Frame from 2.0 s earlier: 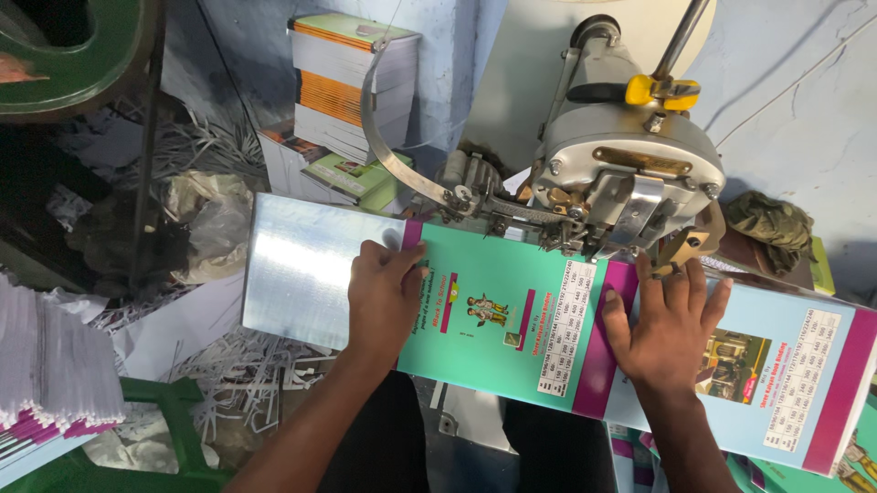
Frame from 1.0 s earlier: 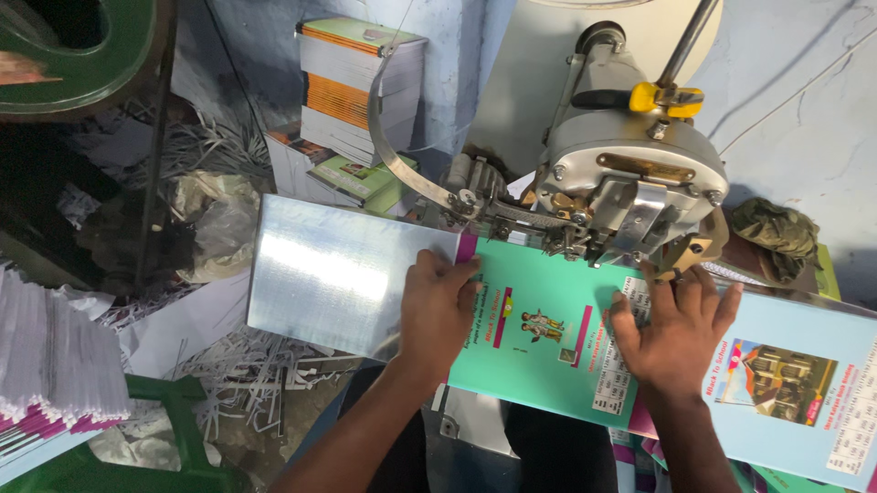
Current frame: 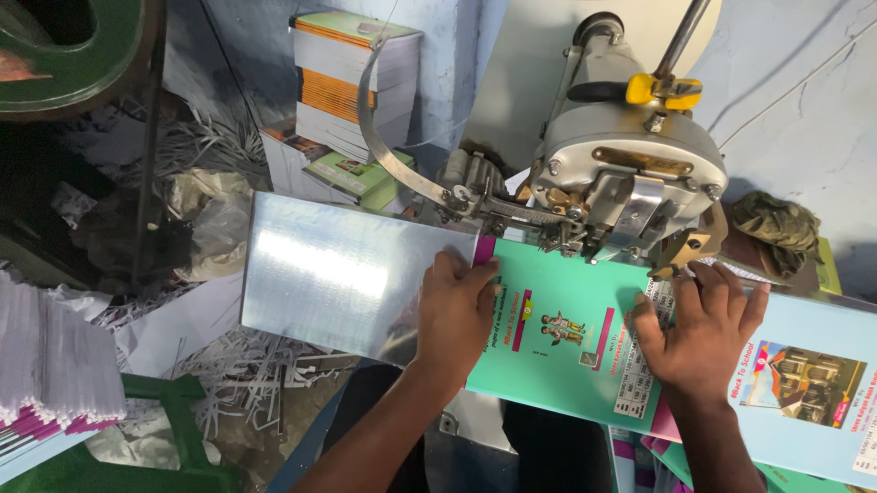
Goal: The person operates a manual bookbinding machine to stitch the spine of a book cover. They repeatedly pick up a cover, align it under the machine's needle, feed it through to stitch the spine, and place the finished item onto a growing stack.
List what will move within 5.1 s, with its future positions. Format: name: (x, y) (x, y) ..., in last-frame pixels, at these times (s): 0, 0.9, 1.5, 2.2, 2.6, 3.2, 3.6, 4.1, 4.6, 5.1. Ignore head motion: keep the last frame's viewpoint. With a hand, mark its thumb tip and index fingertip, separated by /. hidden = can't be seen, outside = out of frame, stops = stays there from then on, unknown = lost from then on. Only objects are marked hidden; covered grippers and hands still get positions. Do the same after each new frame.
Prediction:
green and blue double notebook: (678, 362) (740, 366) (750, 369) (754, 378) (784, 376) (801, 388) (808, 393) (847, 421) outside outside
left hand: (491, 290)/(498, 266) (528, 314)/(534, 279) (534, 325)/(541, 284) (531, 333)/(545, 284) (519, 331)/(550, 292) (525, 344)/(564, 294) (533, 347)/(577, 305) (551, 344)/(594, 305) (637, 389)/(677, 345) (634, 404)/(673, 361)
right hand: (639, 302)/(677, 284) (608, 309)/(629, 258) (619, 312)/(643, 262) (639, 320)/(661, 276) (737, 355)/(712, 275) (758, 367)/(728, 281) (790, 372)/(777, 284) (863, 406)/(863, 387) outside outside

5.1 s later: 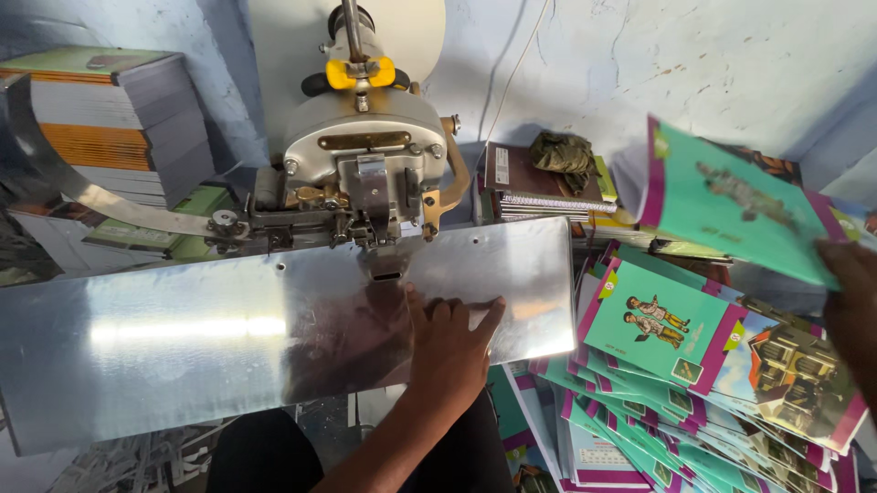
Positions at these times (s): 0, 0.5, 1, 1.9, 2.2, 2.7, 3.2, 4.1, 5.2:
green and blue double notebook: (784, 216) (696, 318) (700, 325) (650, 325) (650, 325) (650, 325) (650, 325) hidden hidden
left hand: (483, 352)/(500, 302) (480, 359)/(498, 306) (482, 353)/(493, 307) (320, 321)/(299, 282) (264, 319)/(227, 283) (173, 336)/(156, 307) (148, 381)/(125, 329) outside outside
right hand: (818, 281)/(815, 257) (703, 354)/(703, 315) (673, 295)/(687, 257) (435, 291)/(448, 244) (366, 303)/(365, 266) (246, 309)/(229, 270) (143, 317)/(119, 266) (140, 333)/(117, 281) (139, 336)/(128, 284)

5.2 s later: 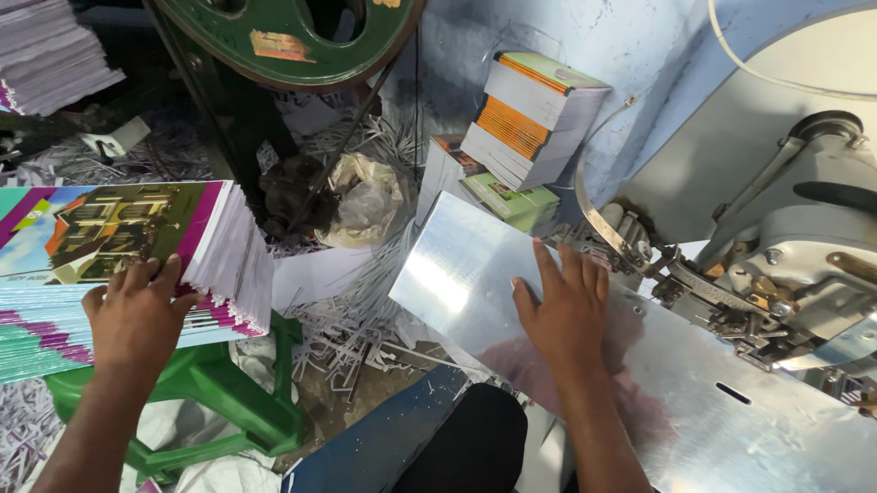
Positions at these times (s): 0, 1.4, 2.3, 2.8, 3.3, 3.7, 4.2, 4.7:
green and blue double notebook: (34, 233) (20, 235) (59, 247) (106, 254) (141, 269) (194, 272) (245, 269) (246, 270)
left hand: (199, 296)/(175, 258) (175, 282)/(176, 255) (227, 288)/(226, 272) (275, 308)/(280, 286) (312, 344)/(316, 321) (332, 304)/(318, 300) (351, 230)/(355, 209) (355, 230)/(349, 214)
right hand: (517, 280)/(539, 243) (521, 281)/(544, 244) (523, 283)/(545, 246) (438, 278)/(446, 270) (343, 294)/(339, 289) (392, 307)/(394, 283) (435, 306)/(439, 282) (437, 313)/(443, 289)

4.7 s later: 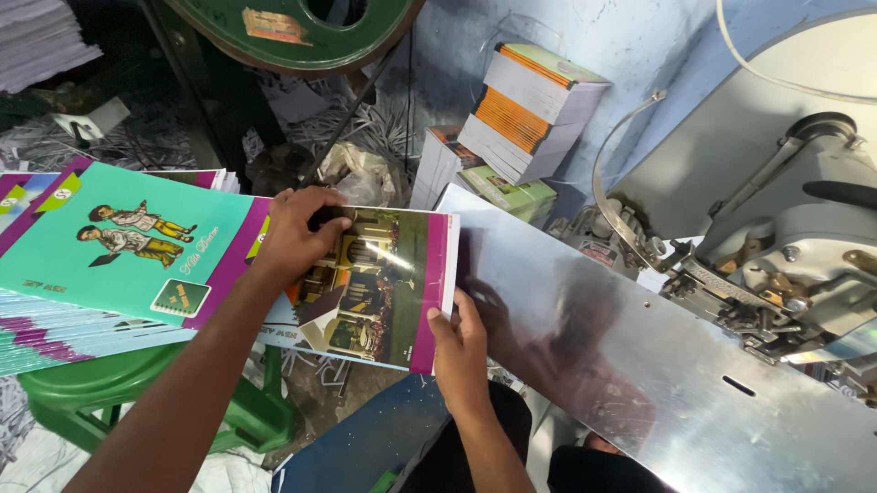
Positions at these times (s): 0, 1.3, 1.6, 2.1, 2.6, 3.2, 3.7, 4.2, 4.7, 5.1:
green and blue double notebook: (233, 264) (336, 286) (374, 296) (387, 293) (415, 278) (418, 270) (408, 300) (430, 292) (449, 268) (455, 261)
left hand: (346, 223)/(340, 206) (369, 207)/(356, 208) (322, 177)/(303, 189) (268, 166)/(226, 138) (214, 180)/(236, 175) (231, 146)/(219, 135) (242, 143)/(229, 131) (280, 141)/(282, 134) (327, 119)/(318, 113) (343, 122)/(338, 129)
right hand: (431, 311)/(436, 285) (528, 381)/(514, 373) (575, 405)/(570, 386) (591, 415)/(579, 405) (625, 422)/(615, 408) (625, 431)/(611, 414) (648, 430)/(633, 413) (632, 406)/(617, 379) (678, 356)/(649, 348) (660, 400)/(658, 377)

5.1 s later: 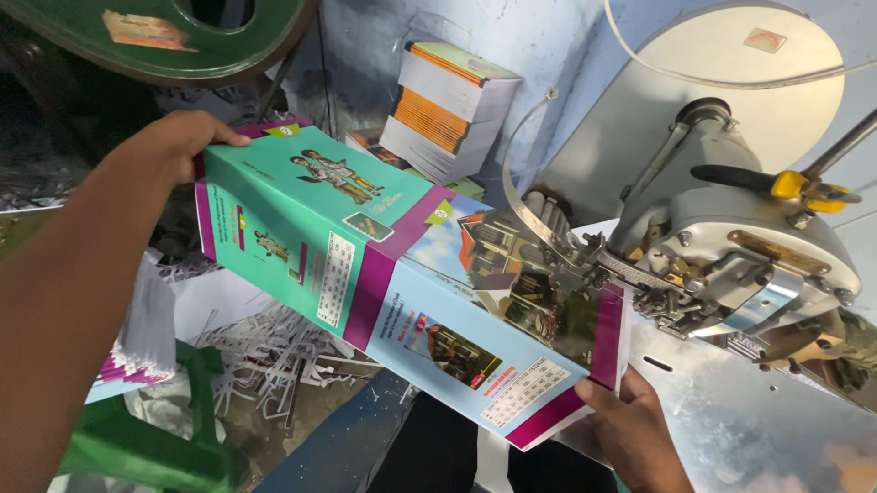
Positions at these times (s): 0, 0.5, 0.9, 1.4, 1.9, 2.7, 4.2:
green and blue double notebook: (377, 271) (399, 276) (401, 278) (405, 277) (423, 289) (441, 296) (478, 313)
left hand: (241, 138)/(237, 145) (277, 140)/(272, 147) (282, 126)/(280, 135) (280, 149)/(291, 145) (295, 160)/(304, 160) (311, 164)/(321, 163) (339, 181)/(349, 179)
right hand: (585, 379)/(582, 356) (608, 311)/(598, 318) (603, 315)/(597, 331) (608, 315)/(601, 331) (648, 338)/(638, 336) (663, 346)/(663, 350) (694, 371)/(717, 328)

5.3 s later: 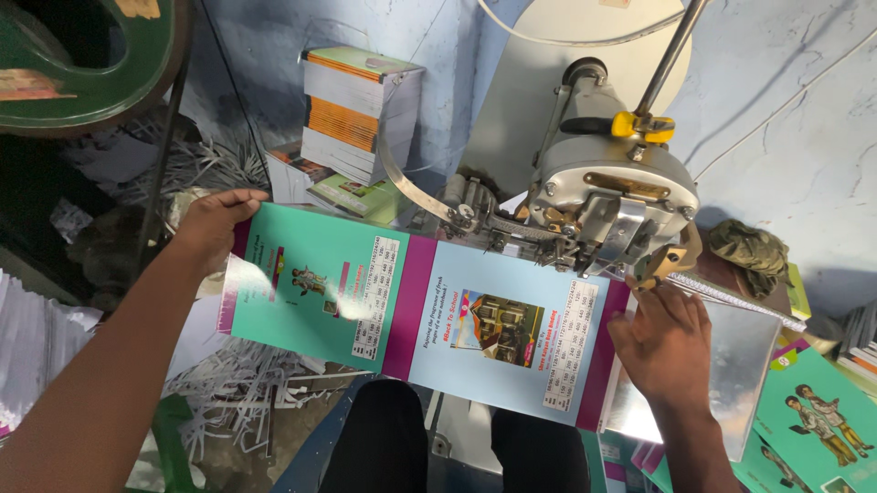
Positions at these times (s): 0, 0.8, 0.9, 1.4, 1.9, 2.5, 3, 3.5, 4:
green and blue double notebook: (410, 308) (442, 317) (446, 317) (465, 322) (472, 325) (503, 331) (520, 332) (529, 335) (549, 340)
left hand: (254, 203)/(264, 199) (285, 212)/(281, 206) (287, 212)/(283, 204) (305, 217)/(304, 208) (311, 220)/(309, 210) (339, 223)/(337, 212) (354, 228)/(353, 217) (364, 229)/(361, 217) (382, 234)/(369, 231)
right hand: (613, 316)/(630, 278) (639, 325)/(669, 289) (644, 324)/(674, 289) (666, 327)/(696, 293) (676, 333)/(704, 303) (608, 316)/(619, 279) (626, 312)/(636, 279) (636, 315)/(647, 292) (609, 307)/(627, 276)

